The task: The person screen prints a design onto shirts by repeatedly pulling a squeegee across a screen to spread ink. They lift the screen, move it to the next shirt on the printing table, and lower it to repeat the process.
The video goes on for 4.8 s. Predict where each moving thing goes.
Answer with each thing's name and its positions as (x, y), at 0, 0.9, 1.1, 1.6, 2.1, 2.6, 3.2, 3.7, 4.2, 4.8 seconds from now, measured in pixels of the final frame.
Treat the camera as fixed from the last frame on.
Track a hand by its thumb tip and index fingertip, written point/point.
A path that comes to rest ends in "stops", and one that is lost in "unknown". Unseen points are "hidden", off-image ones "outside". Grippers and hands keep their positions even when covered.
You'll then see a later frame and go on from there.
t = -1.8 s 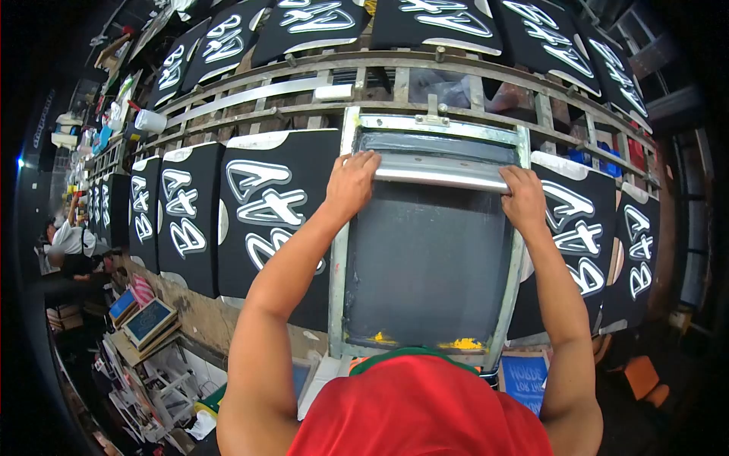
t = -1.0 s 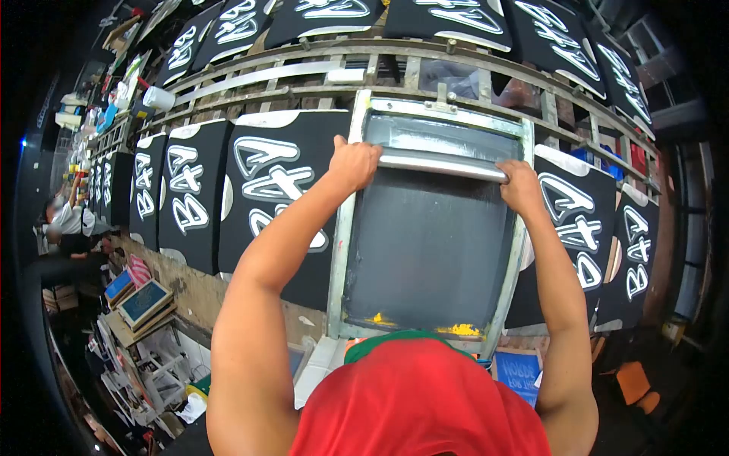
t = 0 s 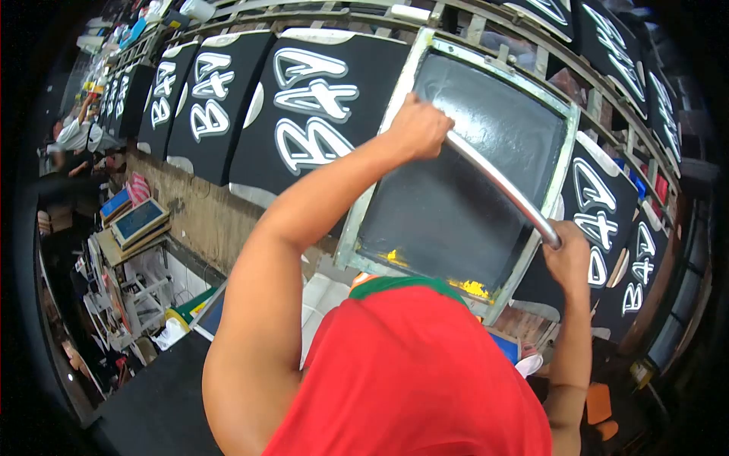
aluminum-handled squeegee: (503, 184) (503, 108) (511, 87) (510, 100) (506, 196) (497, 165) (506, 108) (466, 202) (503, 101) (457, 228)
left hand: (430, 131)/(442, 128) (429, 80)/(439, 66) (439, 59)/(449, 50) (442, 65)/(451, 61) (482, 121)/(495, 126) (431, 115)/(464, 108) (433, 71)/(451, 63) (396, 176)/(413, 161) (437, 77)/(452, 67) (380, 197)/(393, 191)
right hand: (550, 239)/(550, 220) (560, 149)/(558, 133) (566, 129)/(563, 116) (563, 138)/(559, 129) (508, 270)/(523, 250) (536, 216)/(540, 193) (557, 151)/(558, 135) (526, 239)/(526, 219) (559, 138)/(555, 118) (519, 262)/(518, 242)

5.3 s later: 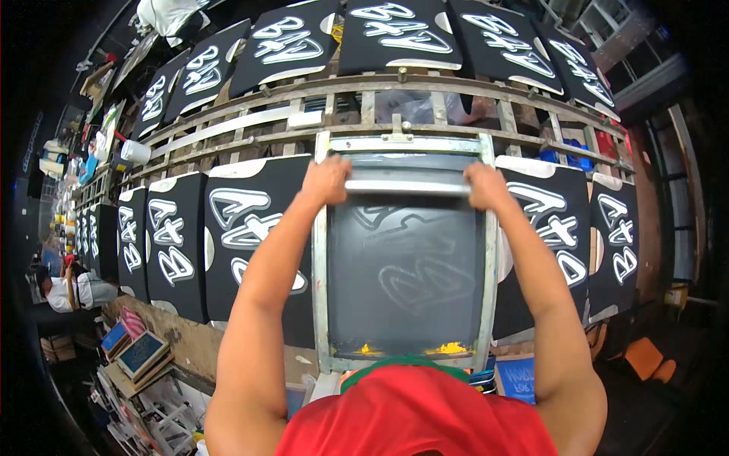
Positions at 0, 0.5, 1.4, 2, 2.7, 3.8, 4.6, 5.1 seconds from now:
aluminum-handled squeegee: (407, 184) (406, 314) (406, 336) (412, 183) (408, 207) (409, 151) (413, 354) (383, 283)
left hand: (339, 180)/(346, 171) (337, 314)/(345, 302) (337, 336)/(347, 317) (340, 184)/(348, 175) (328, 207)/(334, 193) (341, 156)/(345, 144) (336, 359)/(344, 347) (349, 332)/(338, 319)
right hand: (477, 188)/(469, 177) (475, 313)/(471, 302) (472, 337)/(467, 320) (481, 187)/(473, 175) (486, 211)/(480, 198) (473, 162)/(472, 151) (477, 358)/(489, 340) (501, 329)/(496, 331)

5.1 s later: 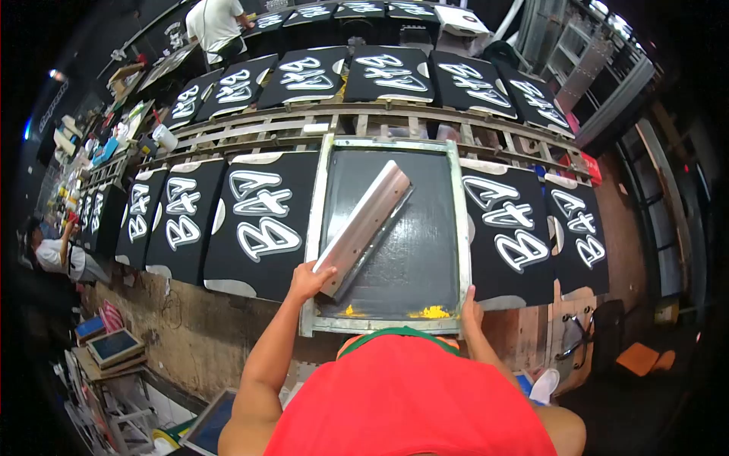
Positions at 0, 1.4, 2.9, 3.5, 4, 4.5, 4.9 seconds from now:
aluminum-handled squeegee: (364, 229) (514, 232) (507, 227) (507, 230) (504, 228) (501, 233) (520, 209)
metal-framed printing screen: (390, 234) (506, 233) (497, 225) (498, 233) (506, 237) (503, 236) (509, 225)
left hand: (334, 268)/(325, 263) (499, 266)/(482, 267) (487, 266)/(480, 274) (494, 266)/(481, 265) (491, 262)/(476, 262) (487, 265)/(475, 266) (497, 210)/(497, 202)
right hand: (470, 285)/(467, 299) (575, 275)/(567, 284) (566, 273)/(559, 285) (567, 276)/(560, 290) (567, 276)/(563, 288) (561, 276)/(564, 281) (550, 213)/(544, 205)

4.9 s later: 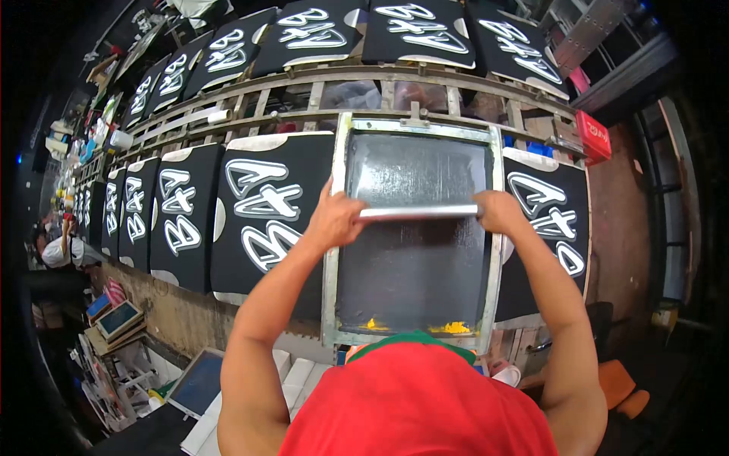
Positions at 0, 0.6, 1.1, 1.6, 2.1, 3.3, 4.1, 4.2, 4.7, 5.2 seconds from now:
aluminum-handled squeegee: (418, 212) (417, 240) (424, 153) (415, 303) (422, 200) (412, 323) (423, 137) (424, 137) (424, 137) (415, 294)
left hand: (363, 219)/(365, 207) (354, 239)/(364, 223) (364, 151)/(375, 141) (351, 300)/(365, 283) (359, 197)/(370, 184) (350, 318)/(360, 305) (363, 137)/(370, 121) (363, 136)/(370, 123) (365, 137)/(366, 130) (347, 294)/(355, 281)
right hand: (484, 215)/(476, 202) (479, 244)/(470, 226) (479, 159)/(472, 146) (476, 308)/(469, 292) (483, 209)/(474, 193) (473, 326)/(466, 312) (482, 150)/(478, 138) (482, 150)/(478, 139) (484, 152)/(480, 144) (482, 299)/(477, 284)

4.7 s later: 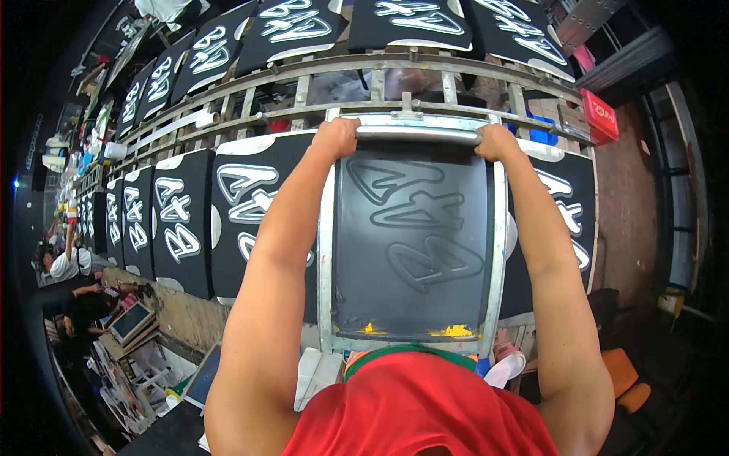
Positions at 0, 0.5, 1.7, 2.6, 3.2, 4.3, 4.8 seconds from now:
aluminum-handled squeegee: (417, 132) (411, 300) (538, 282) (558, 265) (552, 262) stops
metal-framed printing screen: (413, 231) (413, 231) (528, 244) (541, 234) (548, 224) (545, 222) (541, 232)
left hand: (353, 136)/(354, 127) (342, 300)/(349, 288) (505, 322)/(489, 313) (532, 303)/(513, 299) (525, 308)/(514, 308) (528, 306)/(516, 305) (530, 299)/(512, 294)
right hand: (483, 146)/(479, 137) (480, 303)/(475, 287) (590, 305)/(575, 312) (601, 291)/(593, 293) stops

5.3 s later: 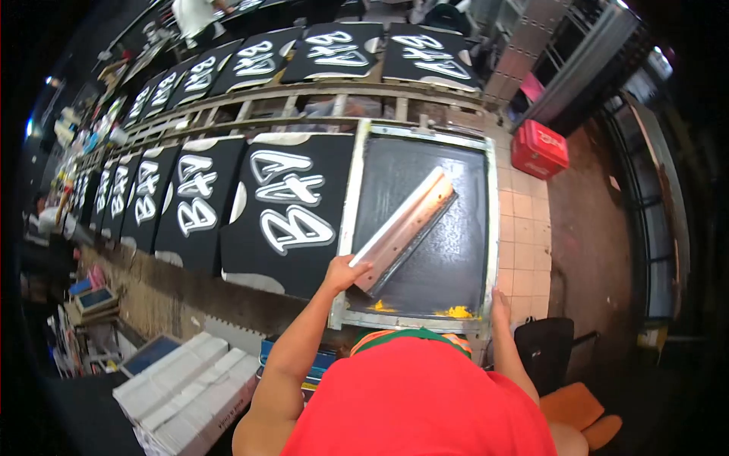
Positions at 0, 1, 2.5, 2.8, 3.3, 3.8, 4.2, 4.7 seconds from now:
aluminum-handled squeegee: (403, 230) (431, 167) (433, 154) (423, 275) (432, 150) (421, 303) (434, 148) (431, 139)
left hand: (371, 264)/(363, 261) (376, 159)/(383, 153) (377, 148)/(383, 143) (361, 266)/(370, 253) (379, 144)/(385, 138) (357, 295)/(368, 281) (378, 140)/(383, 132) (380, 132)/(387, 119)
right hand: (495, 286)/(498, 287) (483, 175)/(476, 167) (483, 164)/(477, 155) (479, 284)/(474, 270) (482, 158)/(477, 148) (480, 307)/(474, 295) (489, 161)/(485, 150) (478, 156)/(478, 143)

